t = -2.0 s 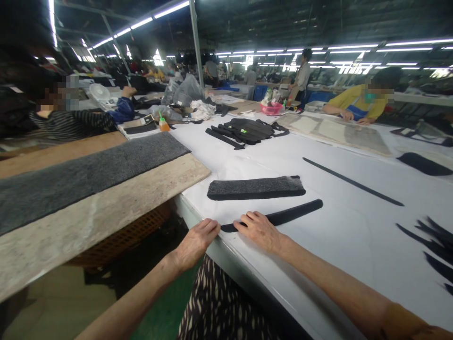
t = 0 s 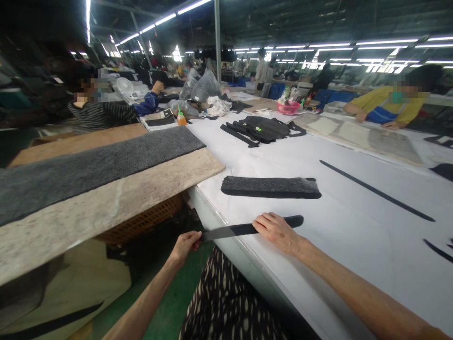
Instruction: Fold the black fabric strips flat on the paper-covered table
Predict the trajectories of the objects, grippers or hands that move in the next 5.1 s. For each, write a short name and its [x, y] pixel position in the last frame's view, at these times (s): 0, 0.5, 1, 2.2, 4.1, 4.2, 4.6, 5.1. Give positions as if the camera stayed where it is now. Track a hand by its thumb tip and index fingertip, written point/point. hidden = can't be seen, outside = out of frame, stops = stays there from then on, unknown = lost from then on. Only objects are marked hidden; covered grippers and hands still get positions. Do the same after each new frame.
black fabric strip: [251, 229] [231, 236] [231, 236] [213, 247] outside hidden hidden hidden
left hand: [204, 232]/[200, 242] [194, 244]/[189, 252] [231, 231]/[225, 242] [206, 247]/[196, 260] unknown
right hand: [261, 225]/[258, 228] [242, 229]/[243, 234] [240, 230]/[242, 235] [258, 226]/[256, 232] outside outside [277, 207]/[275, 206] [250, 198]/[243, 197]

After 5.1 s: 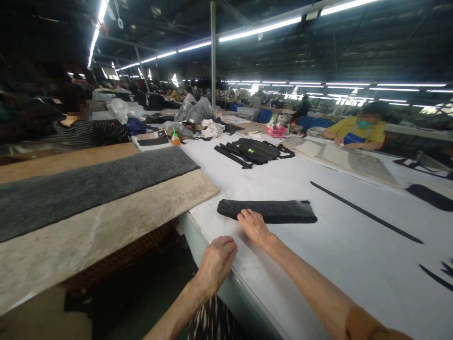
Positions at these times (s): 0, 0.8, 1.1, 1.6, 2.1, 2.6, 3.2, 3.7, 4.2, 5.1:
black fabric strip: hidden hidden [307, 217] [315, 223] [327, 232] [288, 246] [287, 246] [285, 246] [285, 248] [288, 251]
left hand: [234, 248]/[238, 252] [226, 234]/[232, 227] [230, 231]/[243, 221] [233, 225]/[244, 215] [254, 231]/[257, 229] [243, 252]/[245, 236] [229, 251]/[239, 232] [228, 246]/[234, 251] [225, 256]/[231, 256] [214, 255]/[227, 254]
right hand: [248, 225]/[240, 223] [252, 219]/[247, 218] [328, 212]/[325, 214] unknown

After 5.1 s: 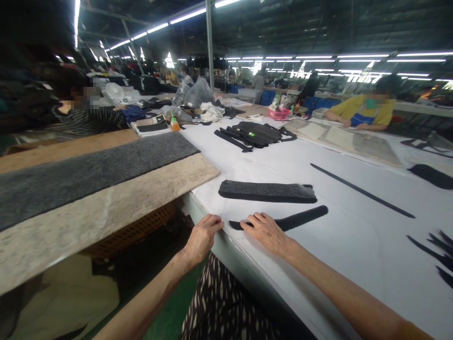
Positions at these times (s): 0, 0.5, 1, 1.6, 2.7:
black fabric strip: [282, 224] [271, 222] [261, 224] [238, 236] [223, 248]
left hand: [214, 228]/[226, 227] [218, 219]/[213, 233] [210, 228]/[207, 240] [191, 244]/[186, 254] [229, 240]/[226, 250]
right hand: [252, 226]/[243, 224] [235, 228]/[229, 226] [247, 225]/[244, 229] [262, 228]/[257, 232] [243, 237]/[244, 241]

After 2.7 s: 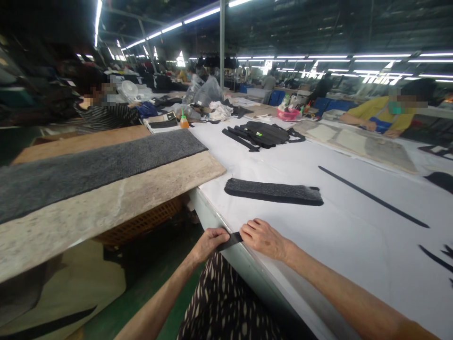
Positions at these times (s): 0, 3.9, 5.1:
right hand: [246, 233]/[247, 237] [248, 192]/[244, 193] [274, 171]/[275, 175]

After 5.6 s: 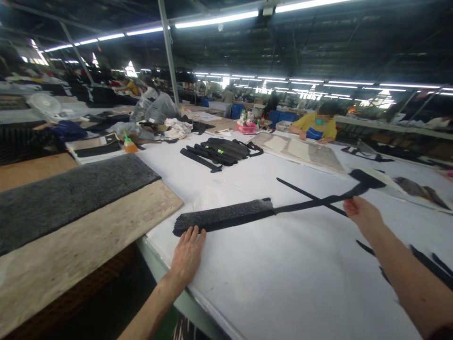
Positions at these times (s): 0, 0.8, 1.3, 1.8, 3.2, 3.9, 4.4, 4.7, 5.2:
black fabric strip: [324, 201] [258, 240] [249, 247] [248, 249] [247, 248] [237, 255] [236, 255] [229, 258] [209, 279]
left hand: [190, 244]/[203, 231] [212, 241]/[218, 249] [194, 274]/[203, 248] [190, 270]/[199, 265] [173, 289]/[190, 278] [168, 272]/[172, 282] [174, 275]/[172, 295] [166, 284]/[162, 305] [151, 301]/[145, 322]
right hand: [364, 195]/[367, 197] [244, 249]/[236, 252] [229, 258]/[222, 262] [212, 261]/[209, 266] [211, 269]/[205, 269] [201, 272]/[194, 271] [205, 268]/[204, 273] [211, 266]/[208, 271] [225, 265]/[218, 269]

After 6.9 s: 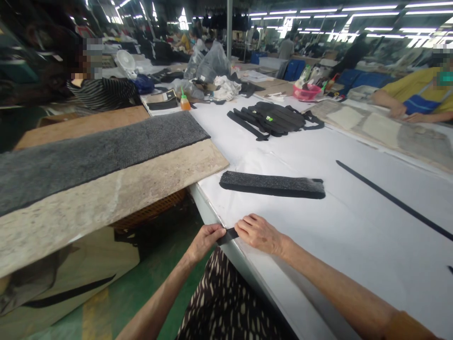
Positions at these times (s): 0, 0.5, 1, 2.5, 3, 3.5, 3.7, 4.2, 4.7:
black fabric strip: [224, 238] [216, 240] [207, 245] [323, 238] hidden hidden hidden hidden hidden
left hand: [227, 231]/[220, 242] [219, 233]/[212, 244] [212, 237]/[206, 250] unknown
right hand: [242, 229]/[243, 233] [239, 230]/[239, 233] [246, 229]/[242, 231] [324, 237]/[330, 240] unknown

